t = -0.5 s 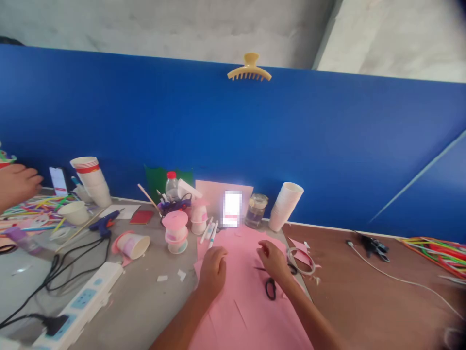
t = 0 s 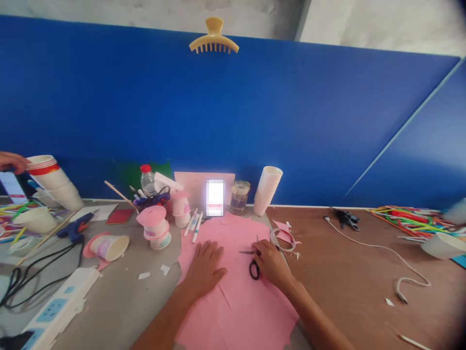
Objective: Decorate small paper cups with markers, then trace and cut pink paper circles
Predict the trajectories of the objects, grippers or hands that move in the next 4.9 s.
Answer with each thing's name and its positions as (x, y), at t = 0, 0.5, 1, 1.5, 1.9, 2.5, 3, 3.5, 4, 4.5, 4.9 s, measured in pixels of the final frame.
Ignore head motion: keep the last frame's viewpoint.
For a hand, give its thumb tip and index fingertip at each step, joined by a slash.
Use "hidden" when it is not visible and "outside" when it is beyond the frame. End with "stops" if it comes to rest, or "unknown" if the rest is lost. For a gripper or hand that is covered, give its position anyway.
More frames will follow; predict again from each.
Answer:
black-handled scissors: (254, 261) (262, 261) (275, 248) (270, 243) (272, 243) (288, 236) (291, 242) (281, 248) (286, 248) stops
thin white tape ring: (282, 239) (282, 239) (282, 239) (282, 239) (282, 239) (282, 239) (295, 231) (288, 226) (241, 253) (239, 259) (240, 259)
pink paper sheet: (222, 264) (222, 264) (222, 264) (227, 262) (230, 259) (239, 259) stops
left hand: (221, 267)/(224, 250) (222, 267)/(224, 252) (221, 267)/(224, 253) (233, 295)/(247, 288) (236, 296)/(236, 287) (219, 272)/(229, 278) (233, 290)/(242, 275) (233, 289)/(243, 274) (226, 273)/(233, 269) (220, 265)/(228, 261) (219, 267)/(227, 252)
right hand: (257, 253)/(251, 246) (259, 262)/(258, 250) (280, 254)/(273, 246) (273, 249)/(266, 240) (279, 252)/(271, 246) (291, 240)/(289, 232) (305, 242)/(295, 236) (297, 242)/(287, 232) (257, 259)/(244, 256) (260, 265)/(247, 263) (241, 280)/(240, 245)

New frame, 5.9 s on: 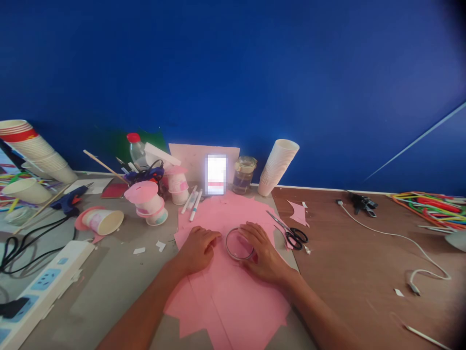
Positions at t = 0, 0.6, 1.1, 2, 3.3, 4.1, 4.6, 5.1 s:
thin white tape ring: (240, 244) (233, 251) (232, 250) (235, 250) (232, 250) (231, 251) (233, 250) (238, 243)
left hand: (206, 247)/(222, 239) (204, 242)/(218, 234) (204, 242)/(218, 235) (206, 239)/(218, 235) (219, 256)/(225, 240) stops

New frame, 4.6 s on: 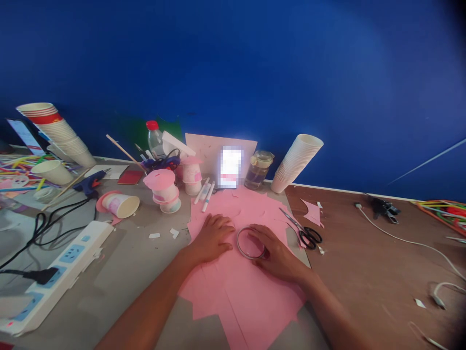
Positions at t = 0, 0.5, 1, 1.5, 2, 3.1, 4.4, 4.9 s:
left hand: (231, 248)/(237, 232) (230, 248)/(236, 233) (230, 248)/(237, 233) (221, 237)/(232, 238) (221, 238)/(231, 240) (233, 227)/(236, 226) (251, 257)/(256, 245) (252, 257)/(255, 251)

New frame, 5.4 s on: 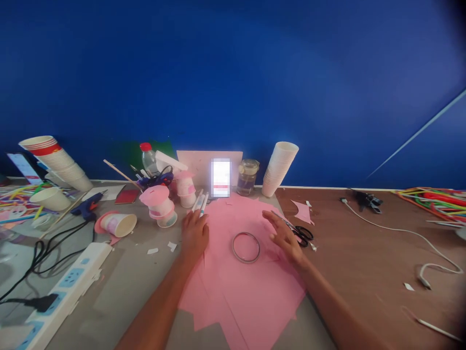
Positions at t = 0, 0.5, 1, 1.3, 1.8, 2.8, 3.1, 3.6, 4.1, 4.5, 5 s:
white marker with blue band: (203, 205) (204, 205) (208, 212) (234, 220) (258, 244) (262, 237) (259, 238) (264, 233) (264, 233) (280, 219) (286, 230)
white marker cap: hidden hidden hidden (212, 225) hidden hidden (241, 257) (246, 250) (247, 251) (225, 239) (221, 229)
left hand: (205, 224)/(210, 216) (205, 224)/(207, 218) (197, 217)/(197, 218) (217, 224)/(215, 225) (244, 253)/(249, 251) (250, 256)/(247, 268) (249, 259)/(246, 259) (248, 251)/(249, 259) (248, 245)/(248, 265) (228, 232)/(235, 236) (223, 229)/(224, 229)
right hand: (269, 234)/(266, 213) (272, 227)/(271, 212) (273, 225)/(273, 211) (264, 234)/(259, 223) (250, 253)/(246, 247) (251, 248)/(247, 252) (251, 243)/(249, 253) (254, 238)/(252, 247) (257, 235)/(255, 244) (276, 219)/(272, 222) (275, 222)/(269, 212)

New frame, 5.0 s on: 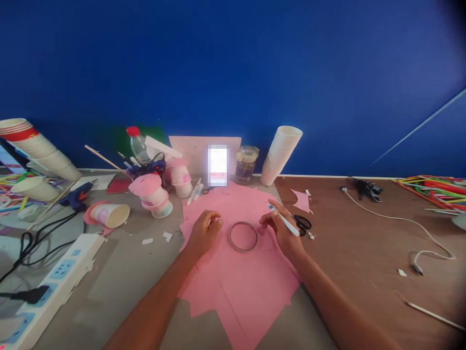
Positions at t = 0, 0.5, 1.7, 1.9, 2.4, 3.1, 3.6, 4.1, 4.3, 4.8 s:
thin white tape ring: (243, 236) (237, 238) (240, 236) (239, 236) (237, 236) (234, 241) stops
white marker with blue band: (285, 221) (254, 239) (254, 239) (254, 238) (255, 239) (249, 243) (252, 241) stops
left hand: (219, 220)/(220, 219) (215, 231)/(219, 230) (220, 247)/(218, 237) stops
right hand: (274, 212)/(268, 202) (240, 249)/(238, 221) (243, 245)/(239, 222) (243, 245)/(240, 222) (241, 245)/(240, 221) (236, 249)/(235, 224) (240, 253)/(237, 225) (247, 254)/(240, 222) stops

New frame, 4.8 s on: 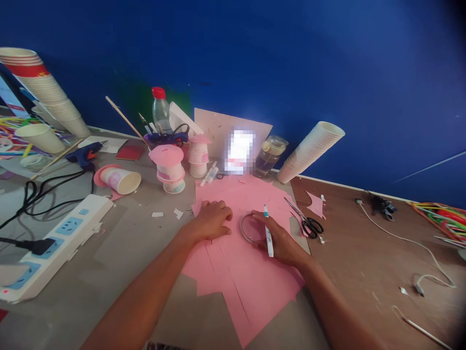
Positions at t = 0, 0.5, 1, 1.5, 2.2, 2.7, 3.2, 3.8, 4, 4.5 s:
white marker with blue band: (268, 232) (268, 233) (268, 232) (268, 231) (269, 231) (268, 231) (268, 231) (269, 232) (273, 230) (280, 199)
left hand: (229, 231)/(228, 222) (229, 231)/(228, 222) (229, 232)/(229, 222) (229, 232)/(228, 222) (248, 232)/(253, 222) (253, 238)/(255, 229) (256, 246)/(256, 230) (257, 256)/(262, 228) (259, 259)/(260, 232) (262, 261)/(258, 233)
right hand: (257, 241)/(253, 214) (257, 242)/(252, 217) (256, 242)/(252, 216) (257, 243)/(252, 217) (256, 242)/(252, 216) (256, 241)/(254, 213) (256, 243)/(254, 211) (258, 242)/(253, 212) (261, 238)/(260, 209) (272, 191)/(264, 202)

